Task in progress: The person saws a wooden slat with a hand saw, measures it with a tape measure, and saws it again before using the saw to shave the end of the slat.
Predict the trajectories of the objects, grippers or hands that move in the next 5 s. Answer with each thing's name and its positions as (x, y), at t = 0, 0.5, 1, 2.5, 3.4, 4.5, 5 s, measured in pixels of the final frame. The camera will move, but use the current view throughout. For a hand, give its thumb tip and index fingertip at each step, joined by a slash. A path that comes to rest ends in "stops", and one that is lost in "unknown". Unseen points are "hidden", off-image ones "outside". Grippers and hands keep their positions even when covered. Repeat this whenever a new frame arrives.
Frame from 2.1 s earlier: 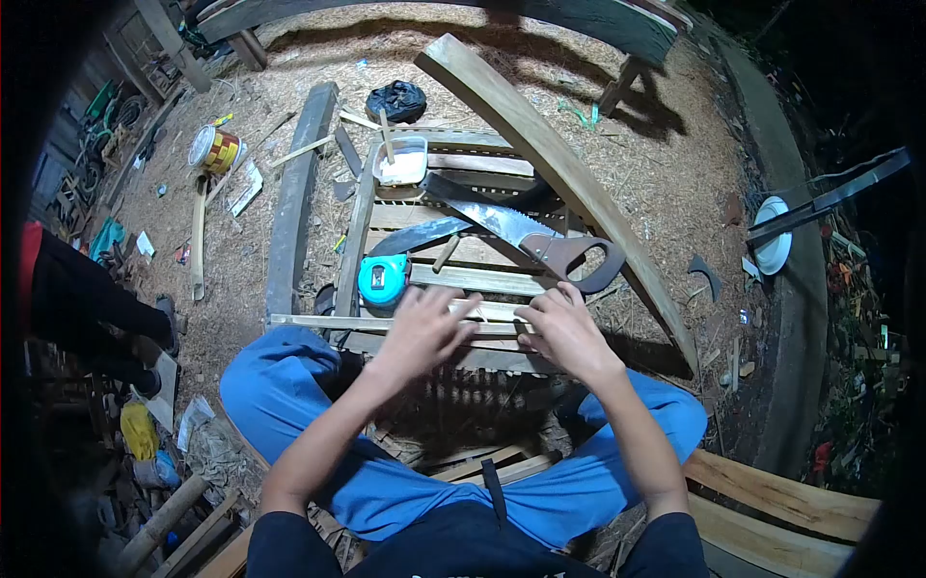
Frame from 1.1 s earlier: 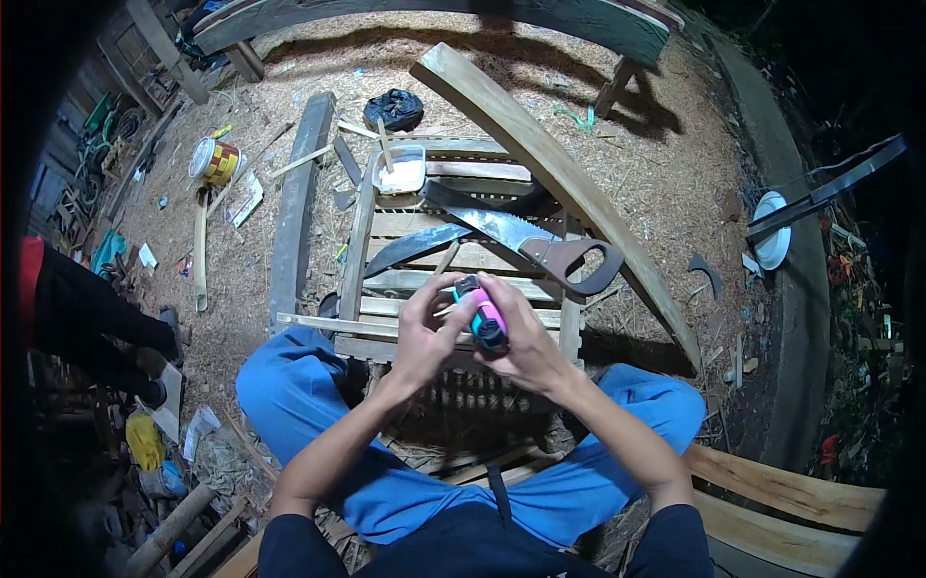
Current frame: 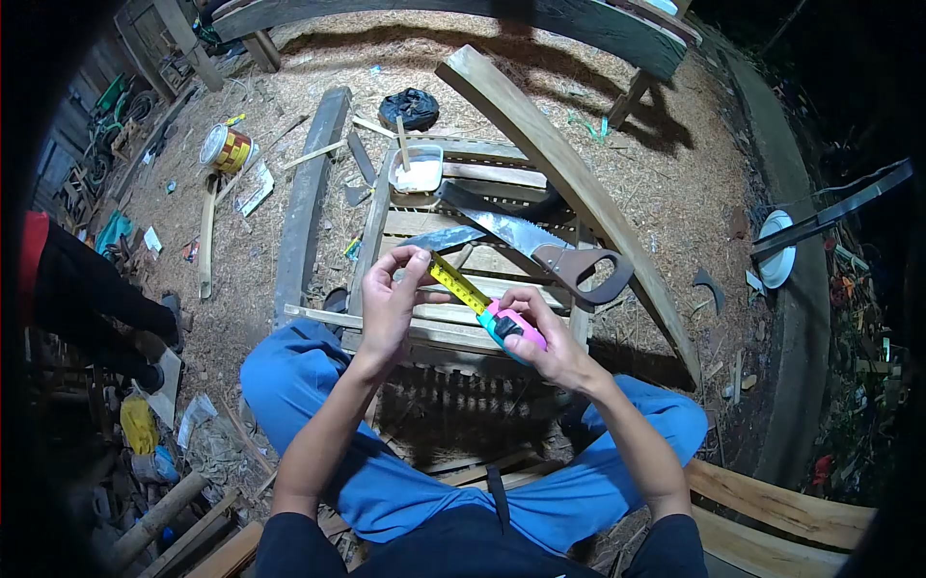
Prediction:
teal and pink tape measure: (511, 331) (519, 327) (523, 330) (560, 333) (508, 326) (512, 336) (509, 340)
thin wooden slat: (415, 331) (415, 331) (415, 331) (430, 294) (489, 323) (498, 333) (492, 339)
left hand: (421, 248)/(428, 248) (454, 269)/(456, 265) (416, 244)/(425, 242) (450, 261)/(445, 255) (481, 272)/(477, 272) (485, 270)/(487, 276) (487, 274)/(485, 272)
right hand: (505, 332)/(501, 301) (511, 332)/(504, 288) (507, 334)/(512, 299) (569, 304)/(552, 287) (511, 296)/(500, 285) (511, 308)/(501, 297) (514, 311)/(503, 303)

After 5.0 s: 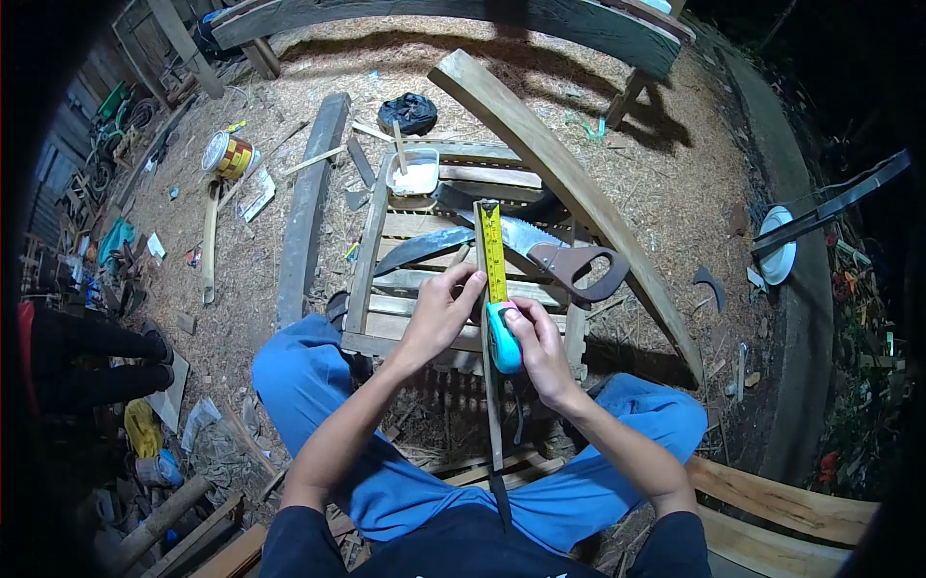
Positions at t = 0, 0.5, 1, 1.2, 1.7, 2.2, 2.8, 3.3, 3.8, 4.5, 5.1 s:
teal and pink tape measure: (503, 337) (505, 337) (506, 339) (506, 339) (504, 344) (500, 348) (499, 349) (500, 349) (496, 351) (512, 335) (525, 328)
right hand: (508, 308)/(499, 301) (507, 307)/(500, 299) (510, 308)/(501, 302) (509, 310)/(502, 303) (510, 312)/(498, 308) (507, 318)/(497, 313) (507, 318)/(497, 312) (503, 321)/(498, 312) (498, 326)/(497, 315) (522, 308)/(515, 296) (532, 295)/(520, 291)

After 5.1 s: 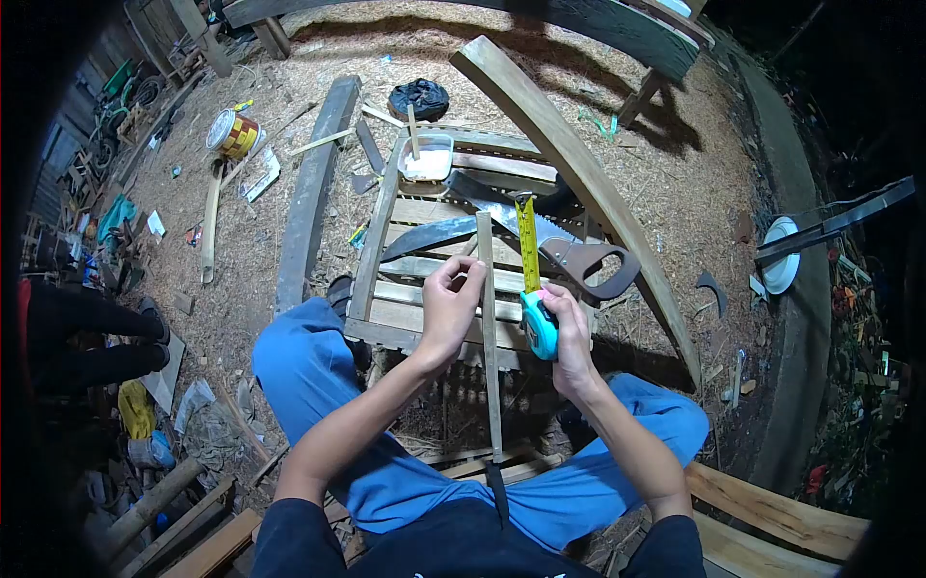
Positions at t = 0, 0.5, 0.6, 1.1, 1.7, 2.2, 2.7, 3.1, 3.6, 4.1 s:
teal and pink tape measure: (540, 324) (542, 320) (537, 318) (524, 294) stops
thin wooden slat: (489, 334) (489, 335) (488, 335) (432, 343) (447, 347) (446, 339) (448, 341) (451, 326) (503, 383) (520, 382)
hand saw with brown handle: (546, 234) (546, 234) (546, 234) (546, 234) (546, 236) (546, 236) (531, 232) (534, 221) (631, 308) (623, 353)
left hand: (482, 259)/(486, 266) (484, 258)/(488, 266) (483, 259)/(486, 267) (477, 279)/(480, 290) (500, 293)/(498, 301) (501, 285)/(498, 295) (494, 279)/(493, 289) (492, 257)/(490, 266) (572, 300)/(566, 314) (607, 331)/(594, 330)
right hand: (546, 290)/(532, 285) (558, 291)/(542, 281) (543, 292)/(548, 283) (517, 290)/(531, 272) (579, 285)/(596, 257) (572, 290)/(585, 247) (544, 302)/(545, 259) (559, 279)/(565, 252) (655, 367)/(671, 350) (610, 428)/(632, 424)

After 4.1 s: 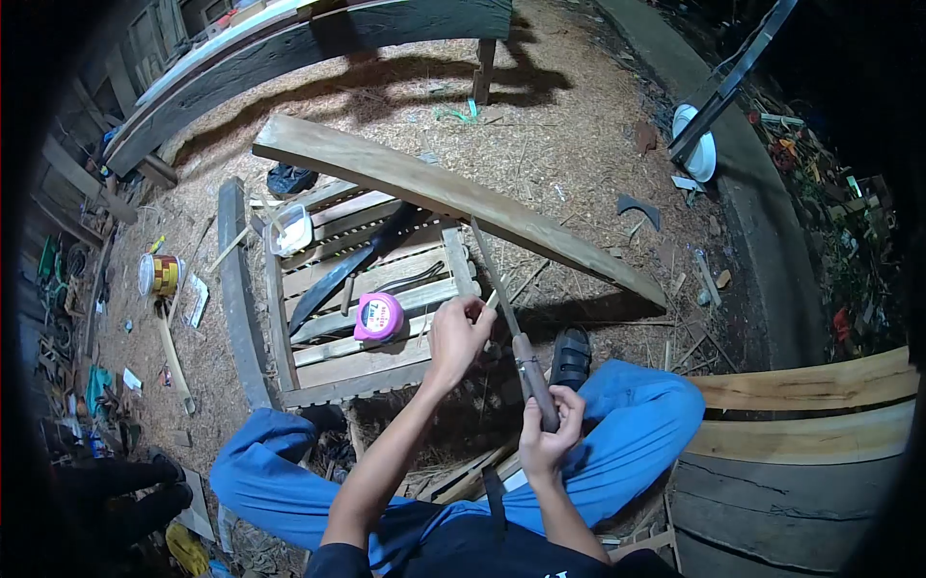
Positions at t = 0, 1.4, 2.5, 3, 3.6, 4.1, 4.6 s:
thin wooden slat: (433, 389) (443, 375) (447, 376) stops
hand saw with brown handle: (512, 321) (488, 337) (489, 336) (491, 345) stops
left hand: (491, 307)/(484, 311) (473, 304)/(470, 304) (477, 324)/(473, 309) stops
right hand: (531, 398)/(552, 384) (505, 398)/(514, 375) (504, 400)/(515, 378) (510, 409)/(519, 387) stops

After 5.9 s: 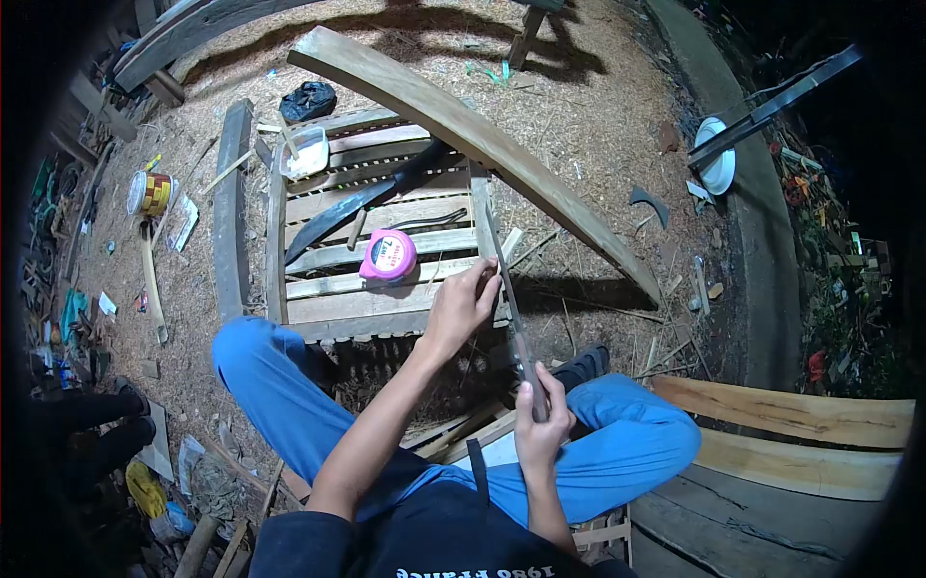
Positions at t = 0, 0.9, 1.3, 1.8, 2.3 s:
hand saw with brown handle: (514, 311) (514, 307) (516, 309) (516, 312) (512, 292)
right hand: (525, 381)/(538, 362) (524, 372)/(537, 351) (535, 377)/(545, 356) (533, 381)/(543, 361) (528, 357)/(537, 337)

